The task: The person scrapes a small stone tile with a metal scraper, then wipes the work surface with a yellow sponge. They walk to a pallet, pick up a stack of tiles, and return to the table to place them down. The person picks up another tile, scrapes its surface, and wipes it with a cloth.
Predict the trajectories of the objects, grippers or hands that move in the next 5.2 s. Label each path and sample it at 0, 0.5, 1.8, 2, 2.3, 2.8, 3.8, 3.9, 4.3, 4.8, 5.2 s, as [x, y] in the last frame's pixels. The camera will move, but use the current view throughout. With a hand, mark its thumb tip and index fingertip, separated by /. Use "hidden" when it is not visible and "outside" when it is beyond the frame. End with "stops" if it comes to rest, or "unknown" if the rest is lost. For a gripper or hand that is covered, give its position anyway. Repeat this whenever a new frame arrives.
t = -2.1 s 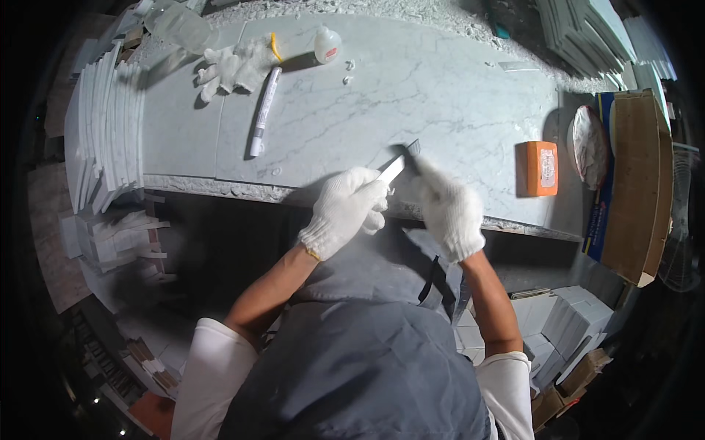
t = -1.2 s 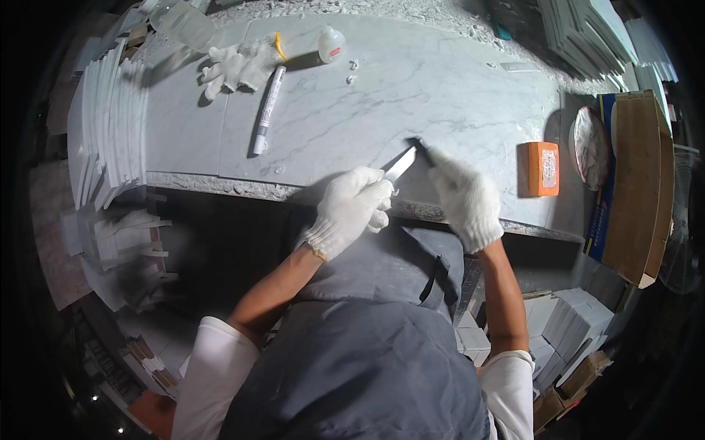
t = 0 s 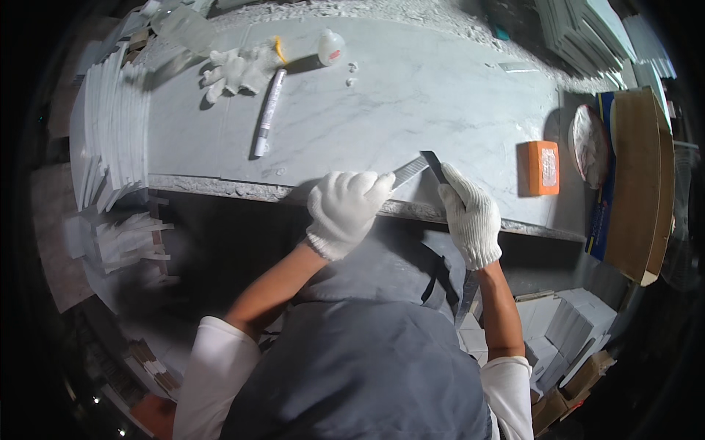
flat metal scraper blade: [409, 170] [412, 167] [435, 183] [439, 186] [437, 166] [432, 133] [404, 174] stops
flat metal scraper blade: [434, 166] [440, 164] [453, 164] [452, 167] [463, 170] [456, 168] [438, 170] [428, 170] [423, 172] [432, 167] [424, 173]
left hand: [383, 186]/[387, 183] [375, 186]/[386, 173] [381, 164]/[381, 152] [402, 200]/[403, 189] [398, 178]/[399, 165] [402, 162]/[404, 159] [398, 196]/[397, 169] [394, 194]/[393, 163] [384, 193]/[374, 165] stops
right hand: [440, 195]/[440, 169] [445, 189]/[448, 168] [453, 191]/[472, 167] [453, 196]/[472, 169] [462, 200]/[479, 172] [457, 194]/[468, 166] [445, 192]/[449, 165] [437, 191]/[438, 161] [430, 189]/[430, 163] [442, 187]/[435, 158] [435, 187]/[434, 164]

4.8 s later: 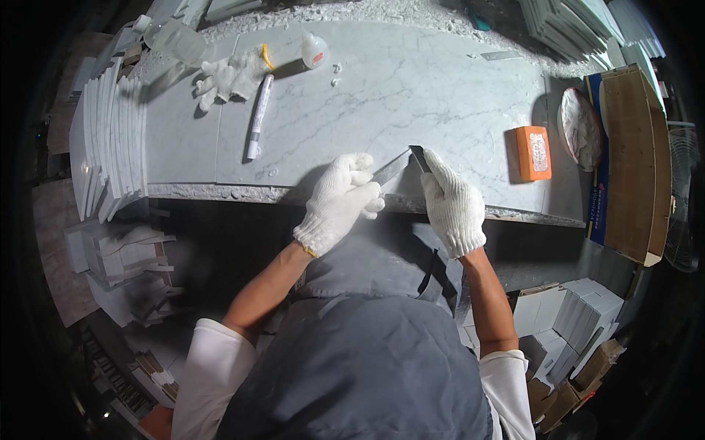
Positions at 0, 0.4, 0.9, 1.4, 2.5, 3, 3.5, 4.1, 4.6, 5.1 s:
flat metal scraper blade: [391, 168] [391, 167] [391, 168] [389, 168] [391, 168] [396, 163] [399, 173] [404, 172] [481, 136] [554, 104]
flat metal scraper blade: [420, 159] [413, 166] [407, 169] [406, 167] [406, 173] [409, 170] [421, 171] [442, 155] [459, 141] [577, 156]
left hand: [374, 188]/[365, 163] [376, 189]/[364, 163] [376, 188]/[364, 163] [377, 189]/[364, 162] [375, 187]/[365, 164] [374, 186]/[371, 162] [368, 196]/[383, 187] [371, 190]/[379, 185] [403, 125]/[413, 111] [545, 95]/[548, 88]
right hand: [432, 179]/[423, 150] [425, 179]/[422, 156] [411, 191]/[406, 167] [417, 182]/[411, 160] [416, 190]/[412, 165] [420, 196]/[415, 166] [429, 197]/[419, 171] [412, 210]/[403, 183] [470, 166]/[482, 139] [590, 180]/[594, 169]

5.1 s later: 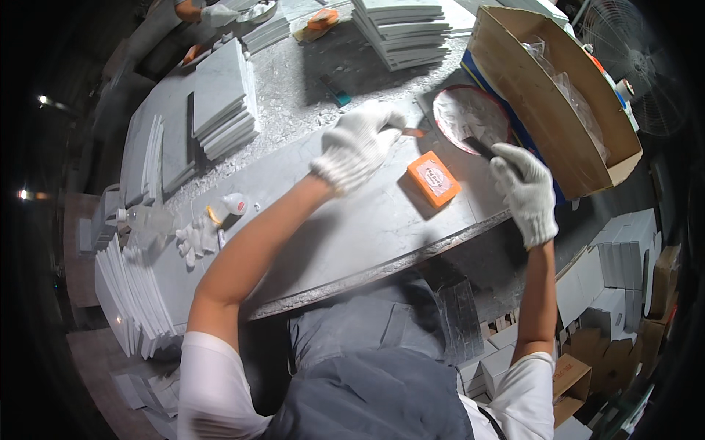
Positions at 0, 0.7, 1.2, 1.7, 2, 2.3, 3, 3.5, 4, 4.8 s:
flat metal scraper blade: [480, 147] [505, 143] stops
spare white glove with yellow cuff: [197, 239] [197, 239] [197, 239] [197, 239] [204, 228] [249, 174] [337, 137] [279, 267] [252, 244] [196, 293]
small plastic glue bottle with red label: [233, 205] [233, 205] [233, 205] [241, 203] [249, 177] [324, 176] [385, 200] [373, 214] [327, 224] [329, 212]
white marker pen: [225, 261] [225, 261] [224, 250] [217, 251] [196, 243] [182, 238] stops
left hand: [396, 133]/[397, 124] [423, 168]/[397, 136] [242, 270]/[223, 259] [218, 263]/[204, 253] [216, 226]/[208, 218] [256, 182]/[256, 180] [342, 140]/[334, 134] [288, 267]/[284, 267] [254, 241]/[257, 237] [204, 296]/[201, 286]
right hand: [493, 164]/[494, 150] [506, 134]/[511, 109] [312, 241]/[303, 211] [254, 208]/[242, 183] [268, 185]/[259, 163] [337, 190]/[343, 164] [387, 212]/[399, 190] [380, 221]/[386, 198] [337, 228]/[334, 207] [338, 217]/[335, 198]

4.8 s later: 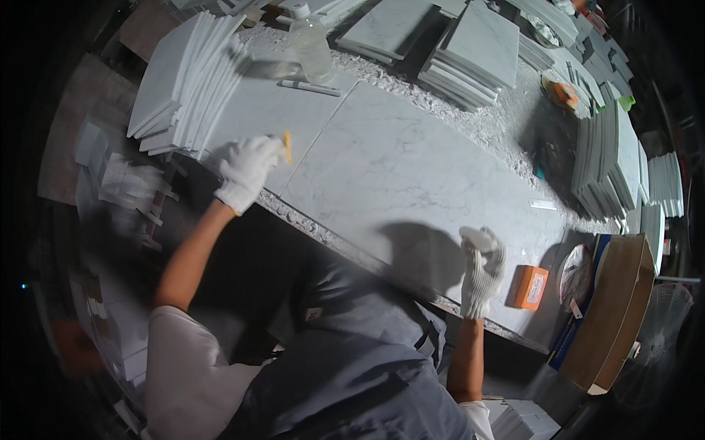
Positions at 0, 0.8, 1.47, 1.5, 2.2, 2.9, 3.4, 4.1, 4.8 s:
spare white glove with yellow cuff: [269, 150] [285, 160] [268, 124] [267, 123] [271, 126] hidden hidden hidden hidden
small plastic glue bottle with red label: [478, 240] [466, 144] [374, 108] [373, 109] [373, 105] hidden hidden hidden hidden
left hand: [273, 159]/[279, 148] [285, 167]/[289, 156] [264, 129]/[250, 114] [259, 131]/[245, 116] [262, 145]/[258, 123] [172, 240]/[176, 238] [107, 178]/[114, 162] [138, 159]/[136, 162] [131, 145]/[138, 142]
right hand: [471, 245]/[483, 231] [455, 144]/[468, 147] [367, 115]/[382, 108] [369, 117]/[383, 107] [344, 202]/[342, 198] [143, 198]/[152, 199] [109, 176]/[104, 194] [118, 159]/[119, 165] [153, 111]/[151, 114]

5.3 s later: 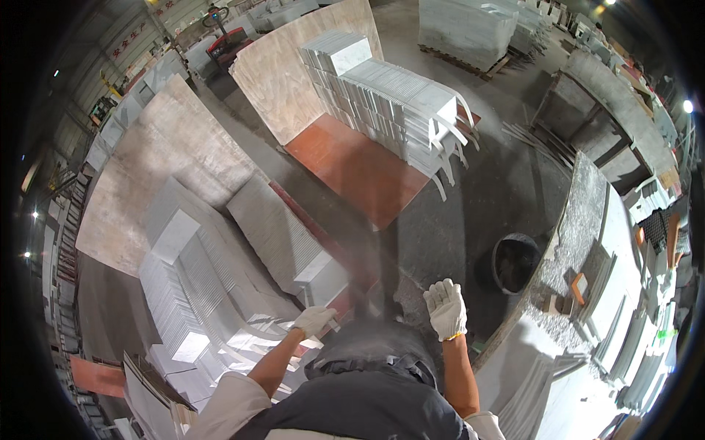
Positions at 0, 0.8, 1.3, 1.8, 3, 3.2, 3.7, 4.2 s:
left hand: [333, 320]/[333, 317] [350, 224]/[345, 233] [390, 163]/[388, 177] [397, 121]/[395, 129] [346, 69]/[331, 73] [336, 63]/[320, 69] [341, 66]/[328, 68] [343, 70]/[330, 67]
right hand: [456, 291]/[444, 288] [462, 173]/[451, 173] [445, 126]/[435, 130] [444, 100]/[438, 104] [398, 51]/[396, 57] [377, 41]/[379, 46] [368, 42]/[368, 45] [370, 40]/[368, 44]

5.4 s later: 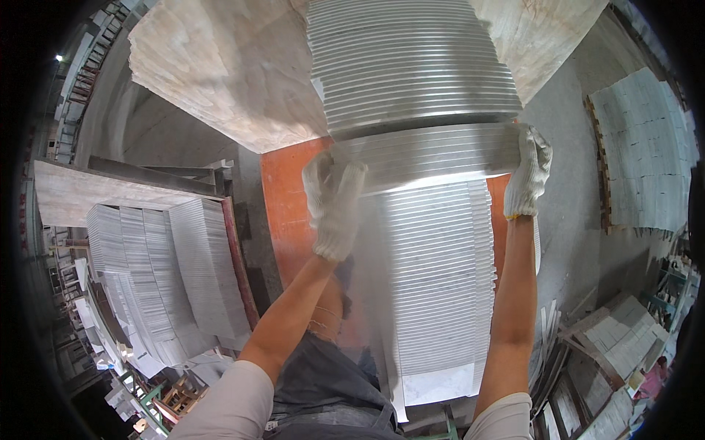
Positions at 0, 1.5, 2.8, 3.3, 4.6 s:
stack of white marble tiles: [427, 155] [428, 171] [446, 206] [399, 366] outside
left hand: [360, 171]/[331, 154] [378, 206]/[354, 167] [401, 231]/[394, 205] [358, 373]/[327, 333] outside
right hand: [527, 133]/[526, 131] [528, 142]/[518, 132] [525, 189]/[515, 181] [482, 357]/[470, 345] unknown

